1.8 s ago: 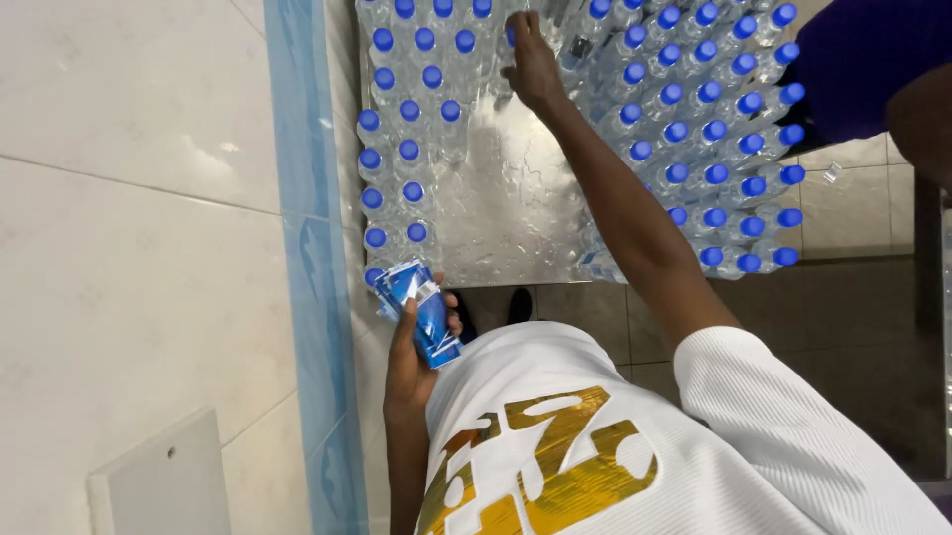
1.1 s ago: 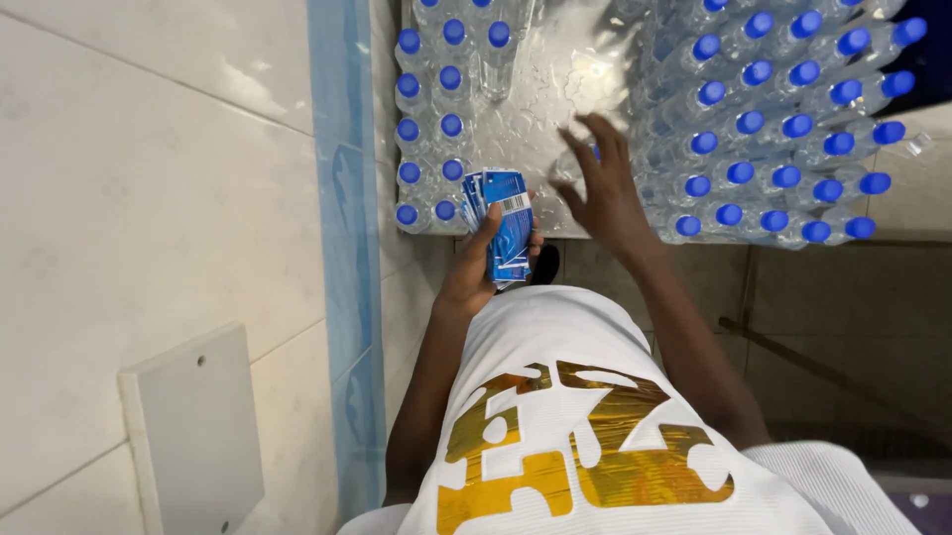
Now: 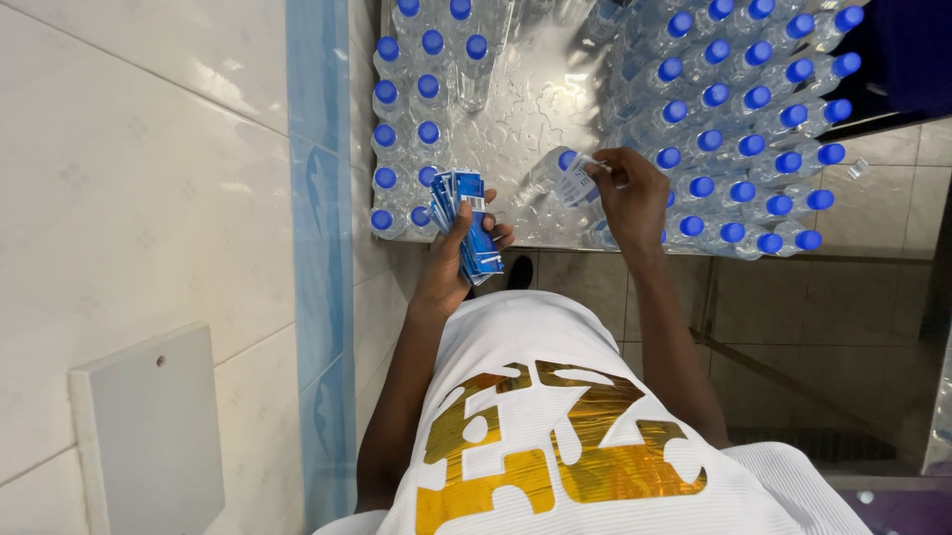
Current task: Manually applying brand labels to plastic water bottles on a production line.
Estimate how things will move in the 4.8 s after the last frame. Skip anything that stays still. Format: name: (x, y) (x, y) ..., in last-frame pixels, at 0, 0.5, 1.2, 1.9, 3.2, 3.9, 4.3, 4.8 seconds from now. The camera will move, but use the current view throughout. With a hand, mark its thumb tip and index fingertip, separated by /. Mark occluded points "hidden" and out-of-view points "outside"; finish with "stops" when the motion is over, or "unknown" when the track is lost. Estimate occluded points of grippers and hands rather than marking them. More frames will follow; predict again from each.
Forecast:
stack of blue and white labels: (467, 224) (459, 225) (457, 225) (440, 233) (447, 227) (456, 229) (468, 224) (484, 209)
clear water bottle with blue cap: (549, 175) (549, 175) (549, 175) (549, 175) (606, 44) hidden hidden hidden
clear water bottle with blue cap: (473, 74) (473, 74) (473, 74) (473, 74) (473, 74) (475, 91) (521, 162) (524, 164)
single blue and white sleeve label: (577, 178) (558, 161) (559, 166) (553, 174) hidden hidden hidden hidden
left hand: (465, 205)/(493, 194) (455, 207)/(484, 194) (452, 206)/(481, 195) (437, 216)/(465, 203) (442, 214)/(466, 194) (445, 216)/(481, 195) (458, 203)/(497, 193) (475, 186)/(506, 177)
right hand: (586, 167)/(595, 157) (561, 138)/(575, 138) (541, 173)/(586, 126) (538, 187)/(585, 139) (615, 51)/(606, 16) (458, 98)/(486, 49) (516, 180)/(540, 126) (510, 231)/(509, 211)

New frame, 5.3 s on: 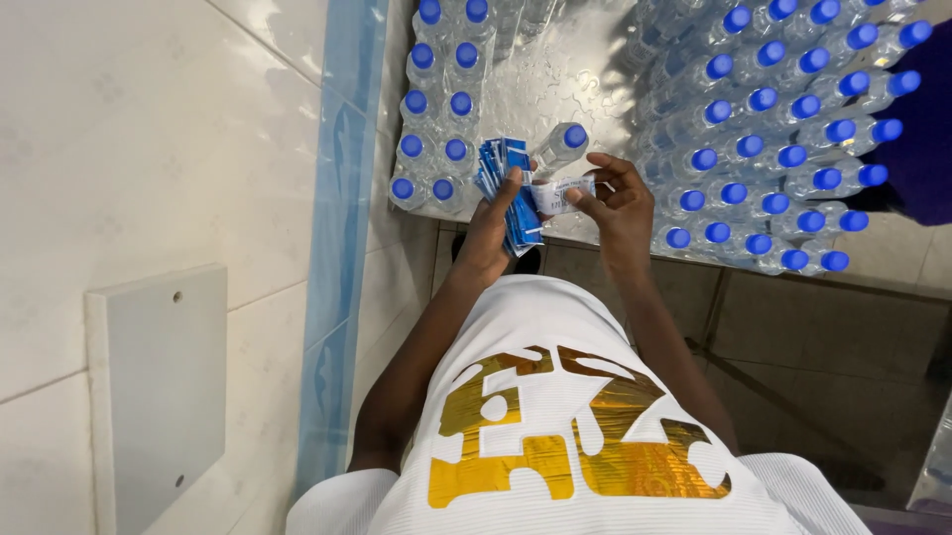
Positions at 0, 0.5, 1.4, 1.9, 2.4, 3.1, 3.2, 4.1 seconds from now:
stack of blue and white labels: (510, 193) (484, 192) (471, 188) (461, 192) (453, 196) (464, 193) (469, 195) (461, 212)
clear water bottle with blue cap: (556, 150) (556, 150) (556, 150) (556, 150) (556, 150) (559, 145) (570, 132) hidden
clear water bottle with blue cap: (507, 24) (507, 24) (507, 24) (507, 24) (507, 24) (507, 24) (507, 24) (507, 0)
single blue and white sleeve label: (562, 195) (584, 154) (568, 144) (560, 149) (559, 154) (555, 150) (564, 138) hidden
left hand: (517, 168)/(536, 163) (484, 170)/(503, 162) (468, 167)/(488, 160) (461, 171)/(481, 162) (452, 178)/(472, 168) (464, 173)/(482, 165) (469, 174)/(488, 166) (455, 195)/(486, 185)
right hand: (570, 190)/(593, 157) (591, 141)/(597, 123) (549, 151)/(597, 98) (542, 165)/(604, 110) (541, 172)/(580, 136) (557, 163)/(567, 108) (568, 147)/(578, 94) (533, 16)/outside

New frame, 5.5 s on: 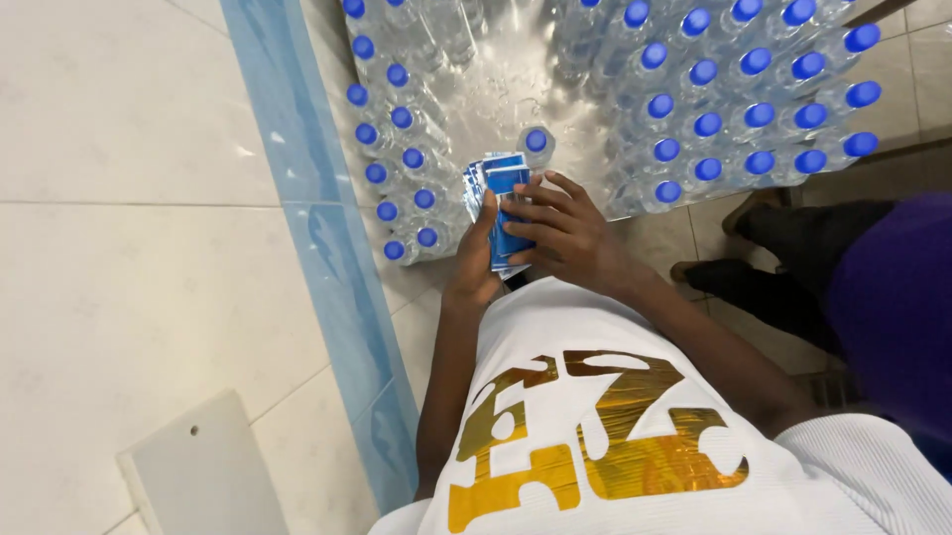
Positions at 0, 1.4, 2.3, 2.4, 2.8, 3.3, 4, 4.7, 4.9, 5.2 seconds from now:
stack of blue and white labels: (500, 210) (457, 235) (453, 230) (453, 233) (452, 237) (454, 237) (458, 234) (430, 258) (440, 263) (451, 259)
clear water bottle with blue cap: (533, 152) (533, 152) (533, 152) (533, 152) (533, 152) (533, 152) (550, 124) hidden hidden hidden
clear water bottle with blue cap: (421, 172) (421, 172) (421, 172) (421, 172) (421, 172) (421, 172) (421, 172) (421, 172) (424, 172) (459, 163)
single blue and white sleeve label: (509, 208) (536, 142) (536, 145) (537, 147) (541, 153) (542, 154) (548, 133) hidden hidden hidden
single blue and white sleeve label: hidden hidden hidden hidden hidden hidden hidden (439, 260) (451, 270) (462, 268)
left hand: (487, 186)/(534, 184) (444, 222)/(471, 201) (440, 216)/(470, 200) (439, 219)/(468, 200) (439, 222)/(468, 205) (443, 223)/(470, 205) (446, 220)/(472, 201) (411, 251)/(442, 220) (417, 254)/(457, 223) (429, 250)/(476, 223)
right hand: (502, 260)/(501, 227) (531, 127)/(538, 114) (526, 166)/(553, 94) (529, 169)/(555, 98) (533, 173)/(552, 116) (541, 174)/(552, 131) (551, 129)/(546, 85) (464, 171)/(436, 125) (438, 179)/(408, 150) (460, 178)/(451, 137)

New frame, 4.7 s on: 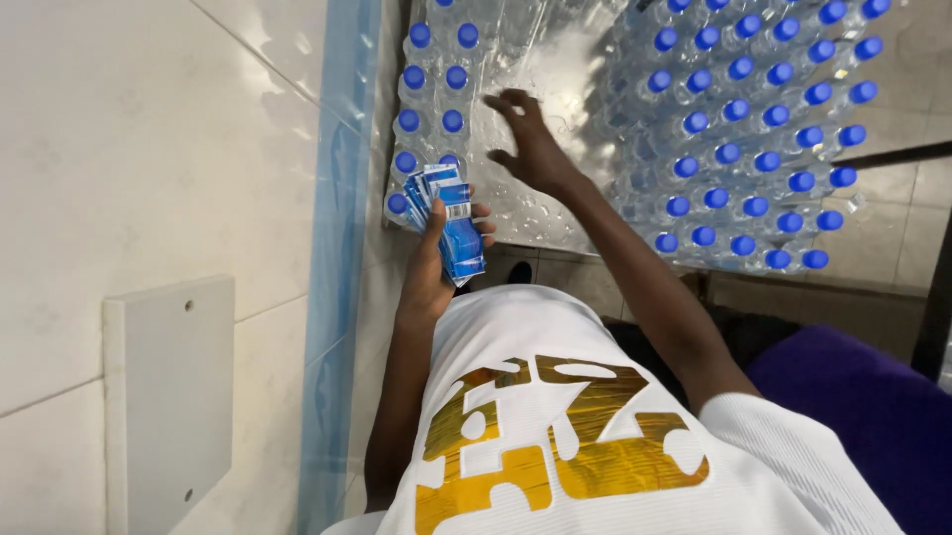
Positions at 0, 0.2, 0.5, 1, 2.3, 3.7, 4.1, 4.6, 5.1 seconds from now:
stack of blue and white labels: (449, 221) (460, 230) (473, 230) (488, 204) (500, 217) (472, 205) stops
clear water bottle with blue cap: (451, 137) (453, 140) (492, 145) (537, 174) stops
single blue and white sleeve label: (457, 227) (469, 240) (480, 242) (498, 212) (576, 189) (592, 143) (573, 156) (559, 156) (548, 165)
left hand: (439, 207)/(469, 190) (447, 212)/(486, 198) (460, 212)/(505, 205) (484, 180)/(512, 177) (500, 196)/(517, 191) (470, 182)/(490, 177) stops
right hand: (489, 156)/(484, 99) (459, 153)/(446, 111) (483, 160)/(494, 117) (541, 186)/(565, 137) (595, 176)/(595, 161) (581, 153)/(588, 113) (563, 153)/(569, 127) (549, 152)/(571, 146) (542, 155)/(563, 171)

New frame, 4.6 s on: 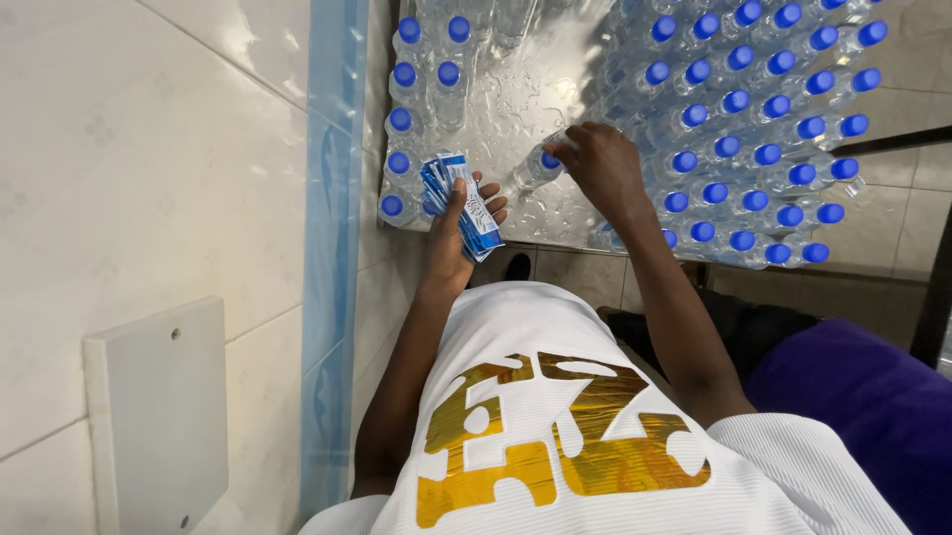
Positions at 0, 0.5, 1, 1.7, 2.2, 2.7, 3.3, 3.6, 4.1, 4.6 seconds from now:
stack of blue and white labels: (464, 205) (467, 206) (464, 206) (460, 209) (457, 215) (456, 215) (461, 218) (445, 230) (393, 256) (450, 230)
clear water bottle with blue cap: (534, 169) (534, 169) (534, 169) (534, 169) (534, 169) (533, 171) (631, 136) (618, 139) (618, 139) hidden
clear water bottle with blue cap: (442, 168) (442, 168) (442, 168) (442, 168) (442, 168) (442, 168) (442, 168) (442, 168) (444, 176) (496, 167)
single blue and white sleeve label: (555, 152) (543, 162) (544, 155) (538, 167) (534, 173) (531, 174) hidden hidden hidden hidden
left hand: (457, 184)/(479, 175) (461, 186)/(482, 179) (458, 185)/(480, 179) (458, 189)/(479, 181) (457, 196)/(476, 187) (453, 196)/(473, 186) (461, 201)/(479, 188) (443, 220)/(467, 197) (377, 250)/(412, 213) (444, 221)/(472, 209)
right hand: (544, 148)/(566, 141) (537, 151)/(559, 167) (544, 170)/(556, 114) (529, 188)/(571, 124) (517, 188)/(545, 149) (517, 190)/(565, 133) (632, 148)/(638, 112) (593, 145)/(610, 96) (456, 197)/(428, 155) (499, 183)/(486, 138)

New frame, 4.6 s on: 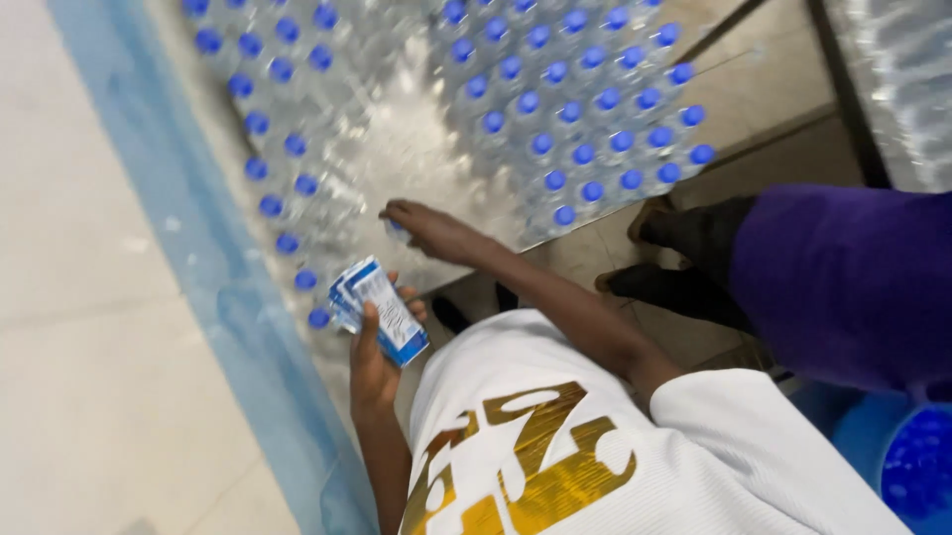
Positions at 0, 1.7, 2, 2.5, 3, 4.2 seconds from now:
stack of blue and white labels: (379, 309) (483, 239) (475, 235) (479, 241) (478, 240) (469, 235)
left hand: (365, 307)/(392, 279) (483, 226)/(505, 206) (475, 221)/(497, 202) (479, 228)/(501, 208) (476, 226)/(500, 208) (466, 227)/(491, 207)
right hand: (411, 241)/(375, 213) (446, 207)/(437, 190) (459, 202)/(450, 181) (451, 216)/(449, 190) (451, 222)/(451, 188) (469, 212)/(466, 205)

